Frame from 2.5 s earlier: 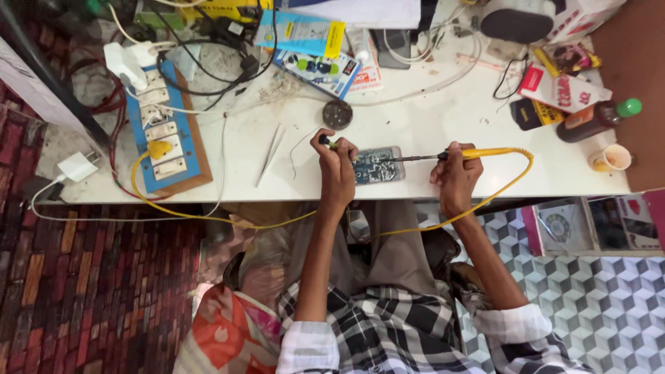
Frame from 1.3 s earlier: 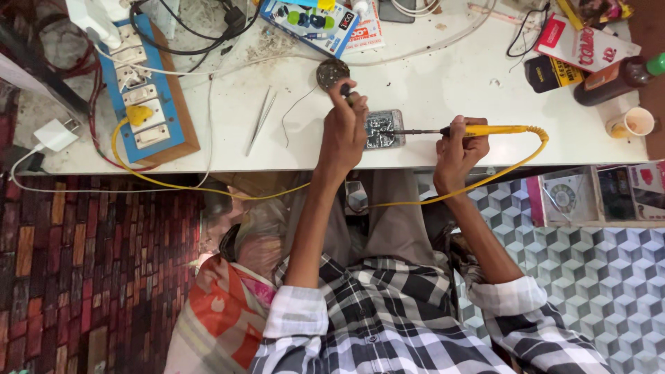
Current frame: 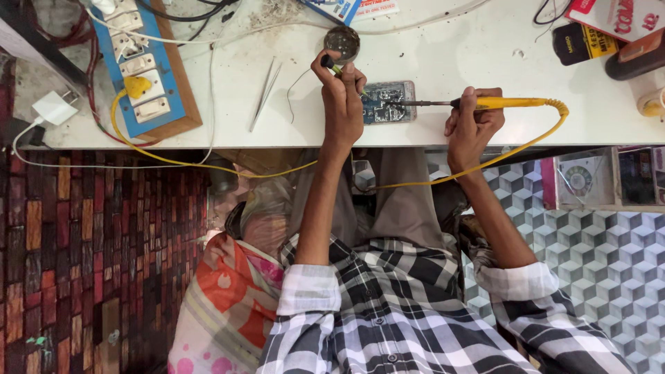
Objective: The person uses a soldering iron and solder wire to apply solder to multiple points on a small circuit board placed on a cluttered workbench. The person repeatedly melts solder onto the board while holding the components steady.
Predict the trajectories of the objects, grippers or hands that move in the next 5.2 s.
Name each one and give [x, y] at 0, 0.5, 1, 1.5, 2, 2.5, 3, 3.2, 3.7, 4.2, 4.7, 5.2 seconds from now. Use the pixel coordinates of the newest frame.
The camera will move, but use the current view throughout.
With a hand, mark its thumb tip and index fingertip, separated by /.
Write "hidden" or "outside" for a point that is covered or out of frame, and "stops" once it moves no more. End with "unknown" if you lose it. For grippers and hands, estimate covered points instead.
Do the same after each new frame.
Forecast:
green and black screwdriver: [335, 68] [335, 70] [335, 70] [335, 70] [332, 70] [332, 71] [334, 72] [333, 72] [332, 71] [328, 75] [339, 75] [329, 84]
left hand: [348, 65]/[342, 56] [349, 64]/[340, 55] [348, 67]/[341, 58] [349, 66]/[341, 58] [348, 65]/[339, 58] [347, 66]/[338, 59] [349, 68]/[339, 60] [348, 69]/[339, 61] [349, 70]/[336, 60] [340, 70]/[335, 60] [351, 71]/[346, 61] [339, 78]/[333, 68]

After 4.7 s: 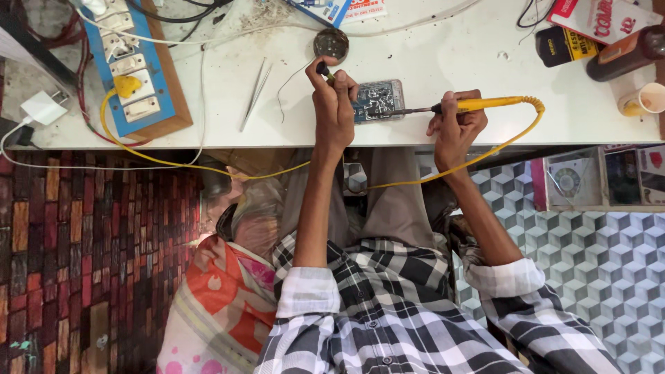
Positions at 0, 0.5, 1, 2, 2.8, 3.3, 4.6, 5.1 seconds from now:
yellow soldering iron: [459, 105] [459, 105] [458, 107] [460, 113] [456, 115] [455, 114] [483, 92] [476, 94]
green and black screwdriver: [329, 76] [320, 84] [319, 89] [324, 93] [324, 92] [322, 93] [322, 86] [323, 84]
left hand: [341, 71]/[337, 62] [329, 78]/[324, 68] [330, 85]/[326, 76] [334, 86]/[330, 80] [335, 85]/[330, 78] [334, 84]/[329, 79] [333, 82]/[328, 74] [334, 78]/[329, 74]
right hand: [450, 93]/[449, 103] [452, 90]/[448, 101] [446, 98]/[445, 109] [451, 103]/[447, 110] [445, 104]/[443, 111] [446, 104]/[443, 111] [476, 81]/[465, 90] [471, 83]/[460, 93]

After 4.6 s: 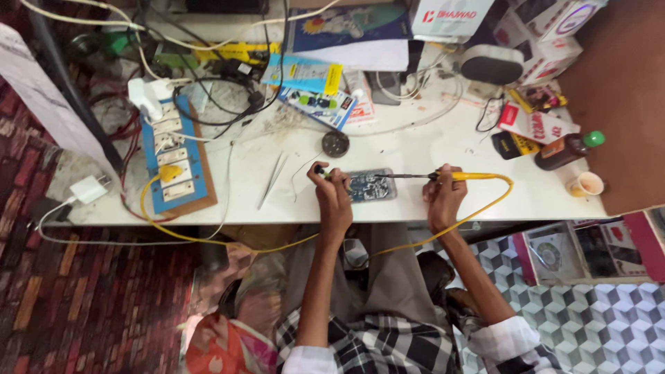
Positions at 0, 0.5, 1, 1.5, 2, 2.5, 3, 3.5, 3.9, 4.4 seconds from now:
yellow soldering iron: [452, 176] [446, 177] [442, 177] [445, 177] [439, 178] [439, 175] stops

